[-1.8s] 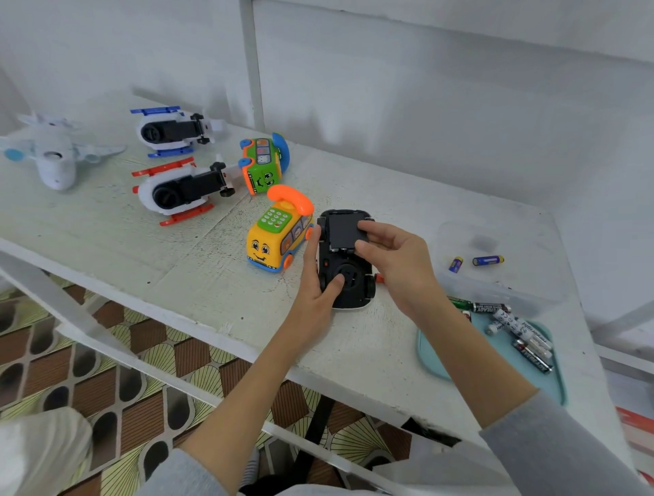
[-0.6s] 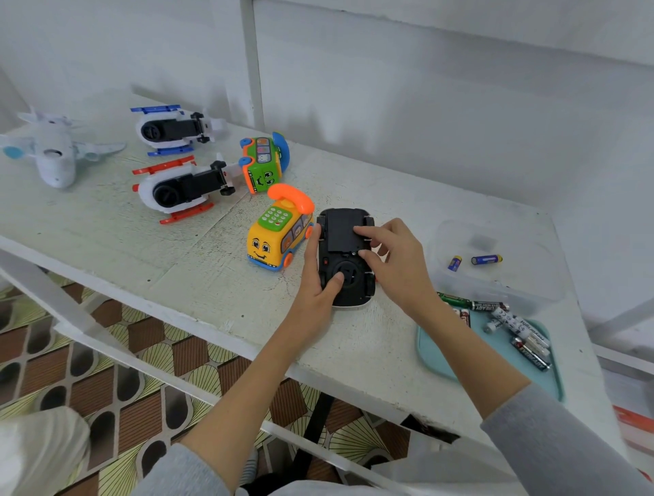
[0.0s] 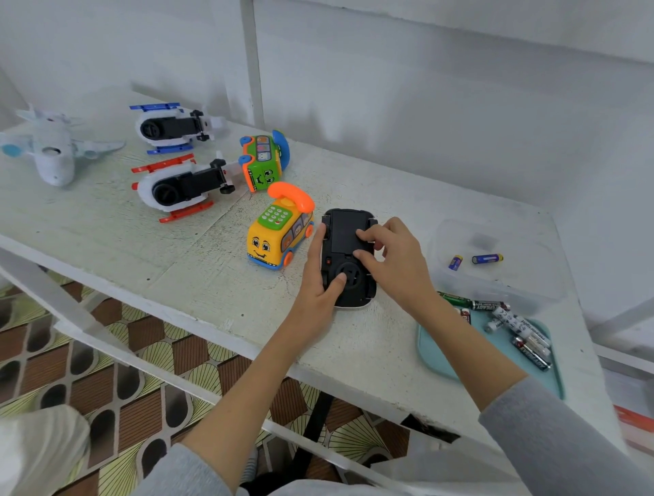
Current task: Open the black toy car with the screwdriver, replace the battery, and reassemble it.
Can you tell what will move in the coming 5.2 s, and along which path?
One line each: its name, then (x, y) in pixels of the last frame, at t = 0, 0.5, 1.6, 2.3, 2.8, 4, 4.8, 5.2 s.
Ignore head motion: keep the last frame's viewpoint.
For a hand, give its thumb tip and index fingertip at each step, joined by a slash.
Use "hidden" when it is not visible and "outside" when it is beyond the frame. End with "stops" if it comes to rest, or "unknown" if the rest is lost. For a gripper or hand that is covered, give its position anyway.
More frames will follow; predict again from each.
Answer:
toy police car with black underside: (348, 258) (339, 235) (364, 239) (370, 244) (368, 242) stops
black battery cover: (346, 232) (337, 211) (365, 217) (374, 222) (372, 221) stops
red-handled screwdriver: (380, 276) (380, 276) (453, 257) (429, 265) (427, 260) (425, 247) stops
left hand: (343, 272)/(327, 224) (335, 249)/(312, 200) (361, 256)/(347, 207) (368, 260)/(349, 211) (365, 260)/(346, 214) stops
right hand: (356, 247)/(357, 234) (396, 247)/(387, 219) (466, 269)/(455, 255) (435, 268)/(432, 261) (433, 267)/(436, 251) (436, 245)/(449, 232) stops

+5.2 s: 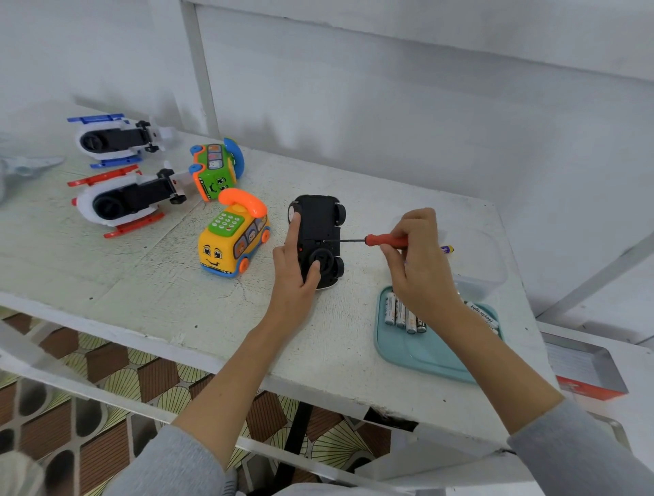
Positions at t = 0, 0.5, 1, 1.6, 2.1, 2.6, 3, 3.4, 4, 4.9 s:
right hand: (382, 239)/(390, 230) (378, 237)/(396, 236) (376, 232)/(399, 232) (383, 240)/(388, 228) (380, 238)/(386, 234) (382, 241)/(394, 239) (379, 243)/(389, 239) (382, 248)/(387, 238) (372, 240)/(381, 229) (368, 241)/(381, 242)

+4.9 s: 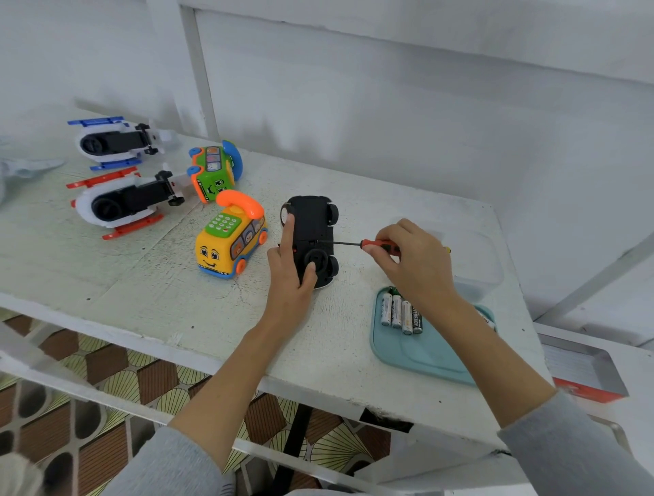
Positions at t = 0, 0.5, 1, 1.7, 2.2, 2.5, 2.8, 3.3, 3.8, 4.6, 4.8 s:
toy police car with black underside: (311, 242) (311, 242) (303, 241) (307, 243) (320, 214) (319, 157) (316, 134) (332, 150) (319, 171) (335, 191) (337, 192)
black battery cover: (312, 220) (311, 220) (299, 219) (305, 222) (325, 193) (332, 143) hidden hidden hidden hidden hidden
red-handled screwdriver: (362, 244) (363, 250) (361, 298) (332, 324) (320, 304) stops
left hand: (311, 260)/(287, 218) (313, 260)/(288, 217) (304, 256)/(280, 210) (310, 255)/(286, 212) (315, 231)/(286, 197) (317, 184)/(287, 141) (321, 167)/(306, 128) (324, 172)/(305, 135) (303, 188)/(310, 159) (311, 192)/(330, 173) (312, 192)/(330, 174)
right hand: (364, 242)/(377, 243) (365, 244)/(375, 246) (364, 297)/(365, 291) (338, 322)/(331, 312) (345, 212)/(341, 187) (325, 143)/(331, 107) (324, 119)/(335, 91) (356, 140)/(356, 121) (328, 162)/(330, 150) (349, 182)/(351, 171) (349, 182)/(351, 171)

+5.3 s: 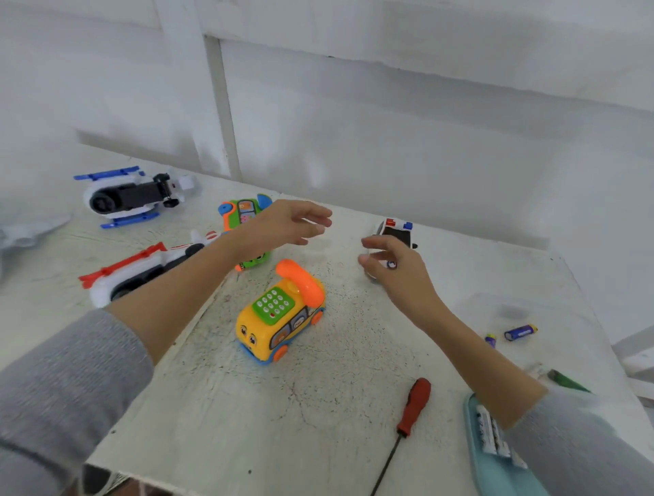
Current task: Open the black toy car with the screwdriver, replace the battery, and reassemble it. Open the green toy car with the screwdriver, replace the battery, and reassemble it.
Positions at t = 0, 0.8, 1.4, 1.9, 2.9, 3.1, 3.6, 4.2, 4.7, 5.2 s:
green toy phone car with orange base: (245, 220) (245, 220) (245, 220) (252, 231) (314, 175) (350, 180) (413, 229) (461, 268) (439, 310) (416, 312)
yellow toy phone car: (279, 313) (293, 320) (299, 324) stops
left hand: (320, 229)/(331, 216) (288, 297)/(290, 266) (263, 262)/(256, 233) (229, 221)/(231, 186) (290, 170)/(284, 136) (323, 168)/(300, 135) (402, 202)/(399, 182) (483, 318)/(465, 248) (464, 357)/(442, 276) (433, 353)/(416, 285)
right hand: (361, 252)/(362, 236) (310, 299)/(308, 272) (326, 253)/(321, 238) (256, 240)/(252, 200) (352, 159)/(339, 152) (372, 180)/(375, 165) (445, 224)/(444, 224) (492, 267)/(489, 241) (465, 312)/(459, 283) (452, 319)/(440, 293)

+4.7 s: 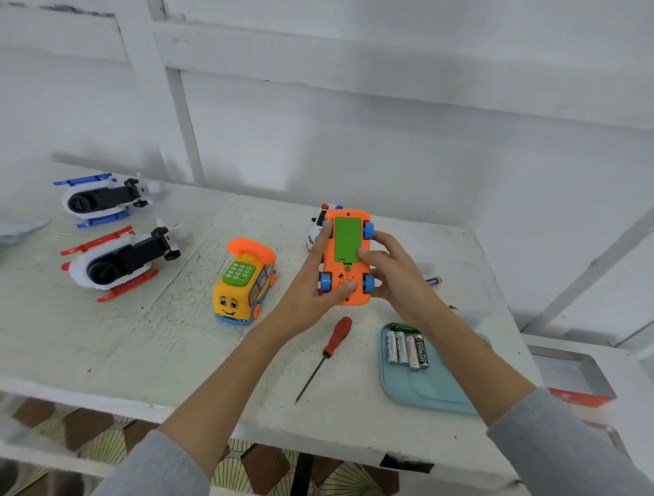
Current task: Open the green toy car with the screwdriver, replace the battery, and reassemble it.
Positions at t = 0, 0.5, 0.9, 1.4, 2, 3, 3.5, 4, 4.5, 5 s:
red-handled screwdriver: (326, 354) (326, 354) (326, 354) (330, 342) (366, 307) (370, 297) (369, 294) (370, 290) (372, 293) (376, 290)
green toy phone car with orange base: (347, 257) (329, 262) (318, 267) (311, 264) (316, 267) stops
left hand: (356, 280)/(331, 219) (340, 285)/(320, 233) (331, 290)/(309, 244) (328, 290)/(302, 241) (328, 297)/(310, 252) (326, 300)/(318, 254) stops
right hand: (358, 250)/(357, 233) (349, 256)/(345, 243) (349, 341)/(338, 329) (338, 345)/(334, 337) (369, 312)/(378, 316) (379, 285)/(380, 292) (375, 293)/(377, 278) (376, 279)/(380, 267) (388, 279)/(385, 286) (384, 288)/(381, 286)

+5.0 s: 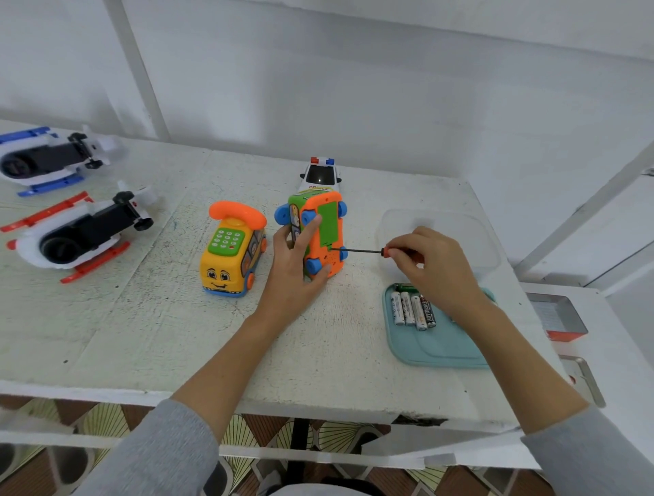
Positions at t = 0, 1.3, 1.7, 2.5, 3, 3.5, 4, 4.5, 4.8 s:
right hand: (391, 248)/(386, 247) (390, 258)/(385, 246) (392, 256)/(384, 255) (390, 258)/(383, 254) (390, 258)/(381, 254) (391, 264)/(381, 248) (388, 260)/(378, 246) (387, 259)/(376, 253) (390, 264)/(380, 255)

